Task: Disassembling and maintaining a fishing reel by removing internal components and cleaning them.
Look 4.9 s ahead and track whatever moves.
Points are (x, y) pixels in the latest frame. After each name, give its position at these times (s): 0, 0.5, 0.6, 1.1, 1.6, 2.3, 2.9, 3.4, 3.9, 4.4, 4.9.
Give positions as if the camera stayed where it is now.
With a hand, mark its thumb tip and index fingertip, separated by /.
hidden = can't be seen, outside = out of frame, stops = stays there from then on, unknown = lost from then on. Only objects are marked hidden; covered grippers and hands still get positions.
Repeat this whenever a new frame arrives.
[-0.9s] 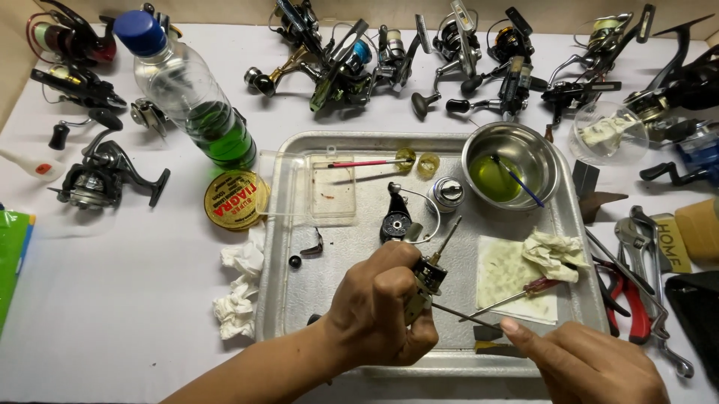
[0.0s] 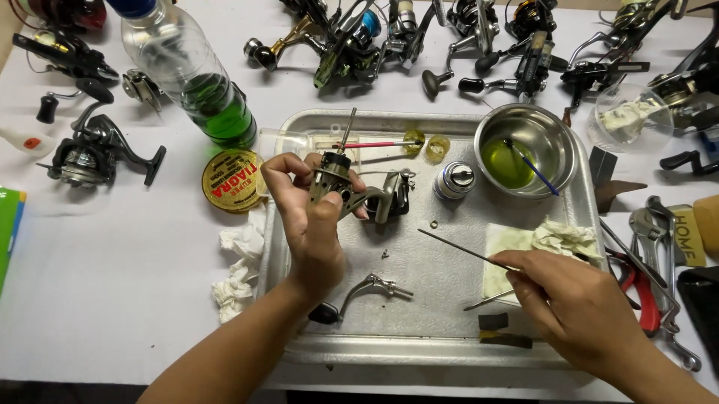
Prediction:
thin dark metal needle file: (472, 254) (463, 268) (463, 269) (453, 261) (446, 248) (409, 222) hidden hidden hidden (401, 226) (444, 226)
left hand: (334, 202)/(309, 176) (331, 207)/(313, 176) (329, 210)/(314, 176) (326, 208)/(314, 173) (319, 214)/(310, 176) (318, 215)/(291, 182) (333, 224)/(309, 188) (324, 223)/(301, 187) (328, 220)/(304, 187) (329, 217)/(303, 186) (343, 212)/(315, 188)
right hand: (517, 281)/(495, 258) (503, 287)/(491, 272) (504, 288)/(491, 271) (493, 282)/(482, 267) (448, 253)/(432, 243) (407, 240)/(400, 237) (393, 236)/(393, 227) (396, 232)/(396, 225) (389, 229)/(392, 223) (411, 238)/(421, 233) (466, 260)/(467, 256)

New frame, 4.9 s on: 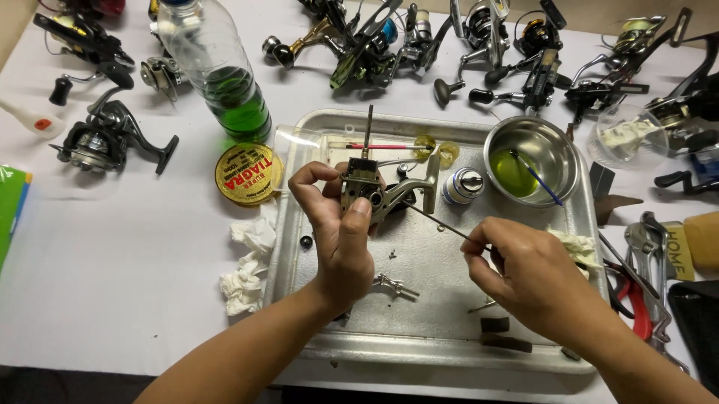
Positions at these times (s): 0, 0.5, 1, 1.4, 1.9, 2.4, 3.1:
grey metal fishing reel body with shaft: (366, 193) (393, 195) (431, 217) (440, 222) (443, 219) (438, 218) (436, 219)
thin dark metal needle file: (453, 229) (528, 172) (490, 167) (497, 178) (513, 200) (511, 196) (523, 163)
left hand: (363, 209)/(338, 183) (393, 210)/(367, 185) (431, 233)/(405, 201) (443, 242)/(419, 203) (445, 241)/(418, 190) (434, 227)/(417, 194) (433, 222)/(415, 190)
right hand: (473, 263)/(474, 260) (482, 256)/(498, 247) (449, 235)/(477, 231) (455, 239)/(486, 237) (461, 238)/(503, 241) (459, 238)/(500, 244) (536, 199)/(489, 193)

